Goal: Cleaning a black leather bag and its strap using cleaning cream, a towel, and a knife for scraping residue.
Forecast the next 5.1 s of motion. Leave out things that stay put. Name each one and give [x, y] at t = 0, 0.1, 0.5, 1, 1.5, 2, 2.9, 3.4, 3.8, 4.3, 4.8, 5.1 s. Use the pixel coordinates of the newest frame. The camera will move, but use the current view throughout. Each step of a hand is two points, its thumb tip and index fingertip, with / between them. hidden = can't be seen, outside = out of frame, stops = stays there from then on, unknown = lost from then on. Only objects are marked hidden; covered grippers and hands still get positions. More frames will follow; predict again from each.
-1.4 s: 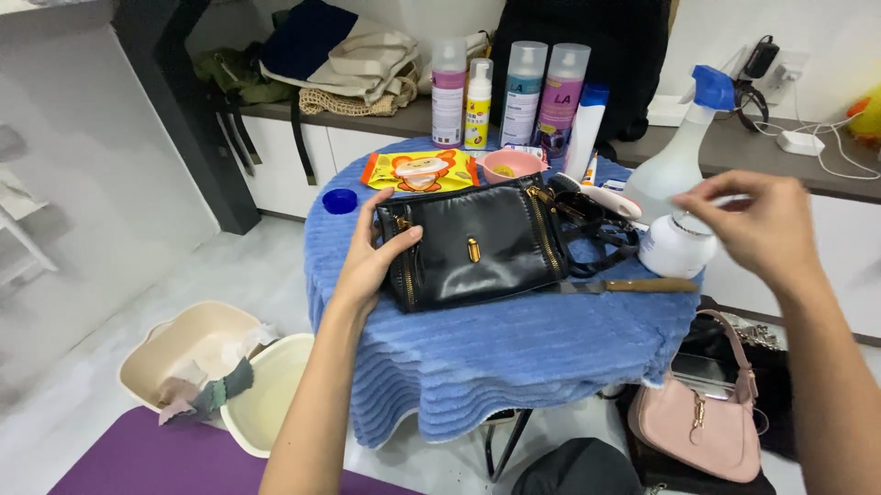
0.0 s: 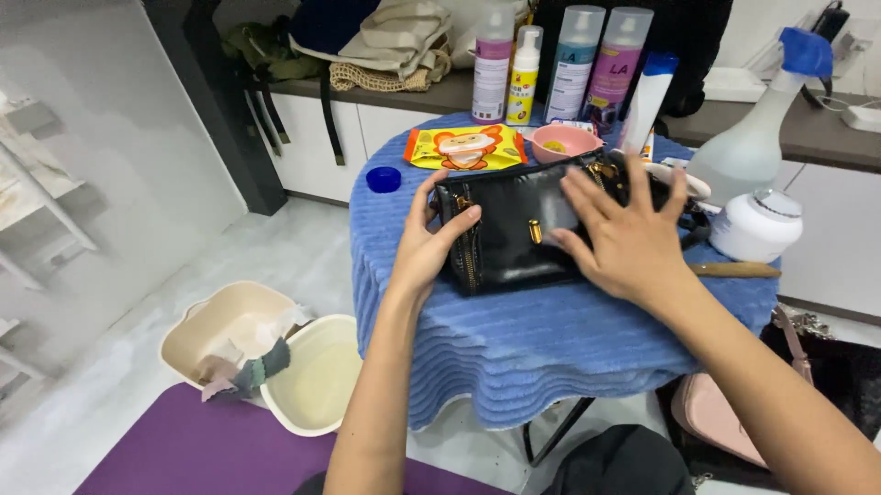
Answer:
right hand: [557, 231]/[569, 183] [547, 224]/[569, 162] [560, 218]/[579, 190] [578, 231]/[594, 188] [526, 290]/[536, 214] [556, 256]/[568, 193] [500, 232]/[517, 170] [510, 250]/[516, 188] [513, 271]/[521, 198] [555, 310]/[551, 239] [571, 307]/[578, 251] [646, 241]/[655, 249]

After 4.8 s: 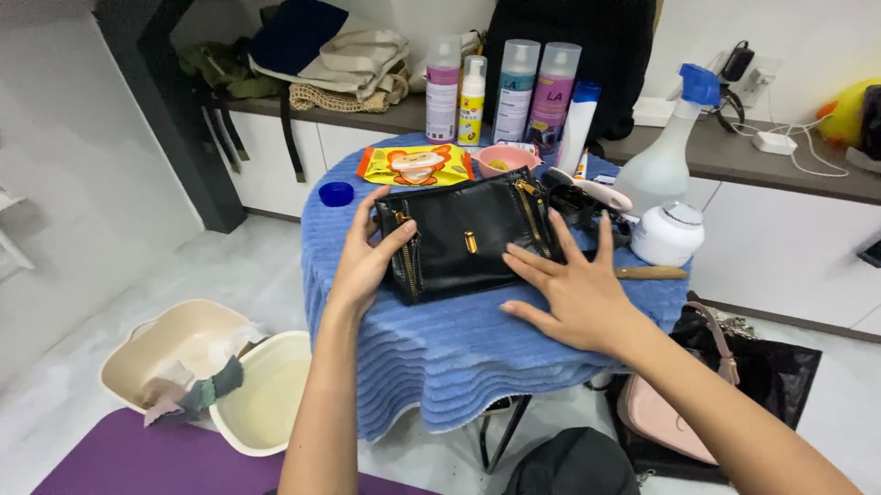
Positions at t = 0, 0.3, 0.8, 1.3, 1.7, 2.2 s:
right hand: [504, 309]/[512, 258] [567, 247]/[574, 254] [656, 227]/[673, 223] [644, 248]/[679, 237] [640, 248]/[691, 241] [672, 202]/[694, 210]

